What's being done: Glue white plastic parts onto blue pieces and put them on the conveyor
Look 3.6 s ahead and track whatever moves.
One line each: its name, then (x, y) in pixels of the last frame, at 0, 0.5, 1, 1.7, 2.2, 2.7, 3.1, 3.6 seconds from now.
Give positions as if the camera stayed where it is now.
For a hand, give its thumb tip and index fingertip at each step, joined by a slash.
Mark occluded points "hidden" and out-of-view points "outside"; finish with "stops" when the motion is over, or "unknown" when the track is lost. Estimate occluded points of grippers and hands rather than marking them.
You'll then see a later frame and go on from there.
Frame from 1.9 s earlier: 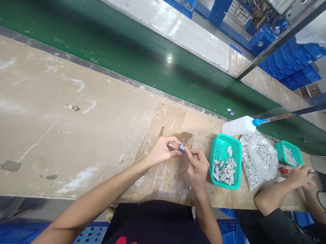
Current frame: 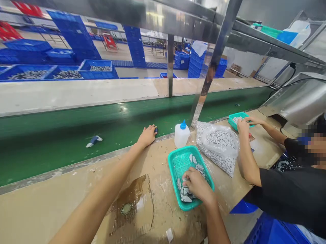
blue plastic piece: (156, 130) (142, 154) (67, 220) outside outside outside outside outside
small white plastic part: (186, 178) (188, 172) (148, 204) (122, 213) (119, 216) (121, 214) (127, 212) (115, 220)
left hand: (155, 133)/(157, 129) (148, 158)/(147, 152) (108, 199)/(117, 189) (65, 227)/(82, 214) (78, 223)/(87, 212) (90, 220)/(95, 211) (117, 229)/(119, 220) (114, 233)/(114, 226)
right hand: (186, 184)/(182, 182) (190, 169)/(188, 168) (142, 213)/(146, 200) (126, 218)/(124, 212) (127, 220)/(117, 220) (126, 217)/(124, 211) (132, 214)/(128, 209) (126, 222)/(110, 223)

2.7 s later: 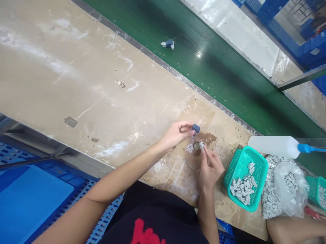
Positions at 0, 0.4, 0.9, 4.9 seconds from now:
blue plastic piece: (196, 128) (203, 150) (202, 152) (198, 69)
small white plastic part: (201, 146) (206, 153) (201, 150) (196, 69)
left hand: (198, 133)/(196, 129) (205, 157)/(205, 151) (202, 156)/(204, 152) (227, 87)/(224, 80)
right hand: (204, 152)/(204, 146) (216, 159)/(215, 153) (211, 159)/(209, 151) (242, 182)/(240, 178)

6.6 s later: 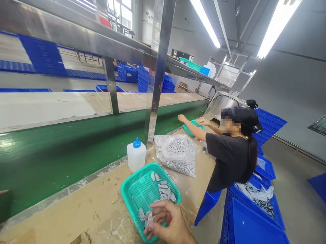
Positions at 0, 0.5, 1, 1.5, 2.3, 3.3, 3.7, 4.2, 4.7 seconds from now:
small white plastic part: (149, 219) (138, 229) outside outside outside outside outside hidden hidden
right hand: (146, 233)/(148, 209) (133, 234)/(135, 224) outside outside outside outside outside (152, 197)/(146, 193) (163, 202)/(160, 200)

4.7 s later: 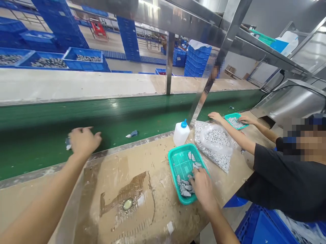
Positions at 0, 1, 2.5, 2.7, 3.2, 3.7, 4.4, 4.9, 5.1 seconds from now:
blue plastic piece: (68, 142) outside stops
blue plastic piece: (134, 134) (101, 195) (119, 185) (138, 194) (147, 209) (147, 207) (125, 205) (73, 165) (82, 143)
small white plastic part: hidden (168, 197) (164, 177) (173, 174) (170, 191) (162, 192) (135, 197) (79, 163) (89, 144)
left hand: (101, 133)/(92, 130) (98, 200)/(107, 188) (95, 213)/(94, 204) (117, 219)/(116, 210) (120, 233)/(121, 227) (119, 232)/(121, 224) (113, 217)/(116, 203) (76, 172)/(77, 166) (78, 146)/(72, 148)
right hand: (194, 178)/(191, 175) (143, 217)/(136, 216) (127, 214)/(125, 208) (136, 209)/(133, 202) (136, 221)/(117, 225) (131, 222)/(109, 226) (139, 211)/(123, 200) (188, 182)/(184, 181) (186, 182)/(185, 187)

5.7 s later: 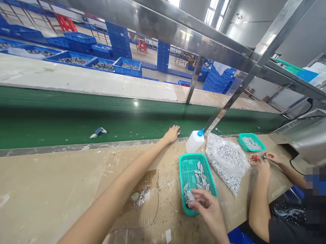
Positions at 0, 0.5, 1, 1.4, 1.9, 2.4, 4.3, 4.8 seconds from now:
blue plastic piece: (179, 131) (133, 148) (41, 208) (16, 221) (39, 228) (59, 232) (89, 141) (89, 141)
small white plastic part: (190, 196) (140, 215) (96, 211) (72, 225) (66, 227) (36, 237) (94, 140) (94, 140)
white glue bottle with blue nozzle: (195, 141) (195, 141) (195, 141) (195, 141) (195, 141) (195, 141) (197, 140) (110, 192)
left hand: (178, 133)/(179, 130) (145, 145)/(146, 144) (103, 189)/(111, 185) (102, 189)/(106, 184) (117, 203)/(119, 196) (128, 215)/(132, 209) (200, 150)/(196, 136) (101, 206)/(109, 179)
right hand: (191, 201)/(189, 194) (158, 212)/(151, 207) (143, 203)/(135, 198) (139, 207)/(131, 202) (144, 204)/(141, 195) (140, 212)/(133, 207) (222, 216)/(225, 203) unknown

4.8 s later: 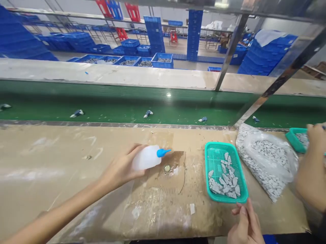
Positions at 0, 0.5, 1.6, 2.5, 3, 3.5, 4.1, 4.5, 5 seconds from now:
white glue bottle with blue nozzle: (148, 157) (128, 180) (124, 174) (158, 158) (229, 127) (223, 129) stops
blue plastic piece: (204, 119) (204, 119) (204, 119) (204, 119) (204, 119) (161, 119) (167, 158) (182, 159) (183, 159)
small white plastic part: hidden hidden hidden hidden (227, 182) (198, 183) (169, 166) (163, 167) (163, 167)
left hand: (143, 166)/(148, 148) (131, 186)/(139, 169) (125, 185)/(147, 160) (158, 161)/(158, 145) (230, 139)/(225, 124) (159, 118)/(161, 115) (144, 158)/(152, 155) (148, 166)/(152, 162) (149, 165)/(152, 161)

